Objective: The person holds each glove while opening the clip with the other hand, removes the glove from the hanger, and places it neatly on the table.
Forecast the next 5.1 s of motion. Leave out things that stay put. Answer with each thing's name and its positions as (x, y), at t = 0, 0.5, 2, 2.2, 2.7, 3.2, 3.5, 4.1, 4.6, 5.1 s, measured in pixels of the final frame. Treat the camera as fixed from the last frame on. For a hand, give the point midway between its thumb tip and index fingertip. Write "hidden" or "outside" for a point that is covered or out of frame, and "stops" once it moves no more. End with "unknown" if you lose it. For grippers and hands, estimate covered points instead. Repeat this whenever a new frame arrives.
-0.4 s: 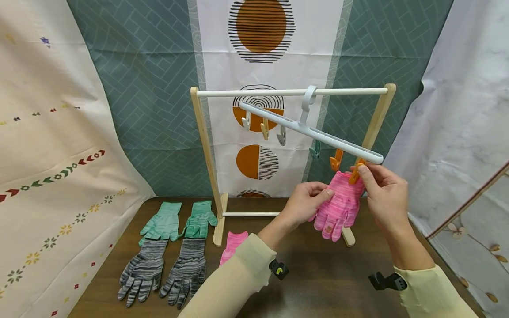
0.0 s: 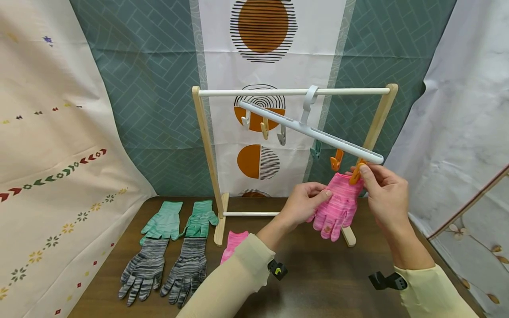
pink knit glove: (337, 205) (328, 207) (295, 217) (292, 218) (286, 224) (282, 229) (281, 234) (280, 247) (280, 252) hidden
left hand: (330, 193) (322, 196) (290, 204) (287, 207) (281, 212) (277, 217) (275, 222) (273, 234) (272, 240) unknown
right hand: (358, 164) (357, 164) (357, 163) (357, 164) (357, 170) (357, 180) (356, 186) (352, 198) (352, 207) unknown

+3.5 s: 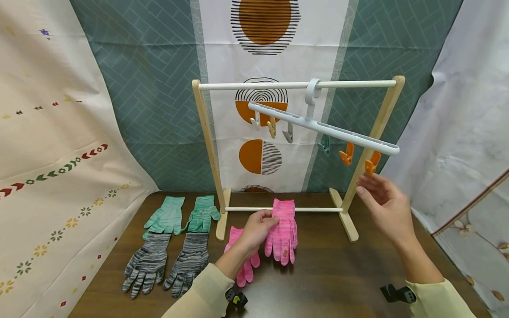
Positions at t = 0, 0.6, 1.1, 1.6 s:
pink knit glove: (282, 231) (282, 244) (281, 248) hidden
left hand: (277, 218) (275, 230) (274, 235) unknown
right hand: (360, 182) (356, 194) (355, 203) unknown

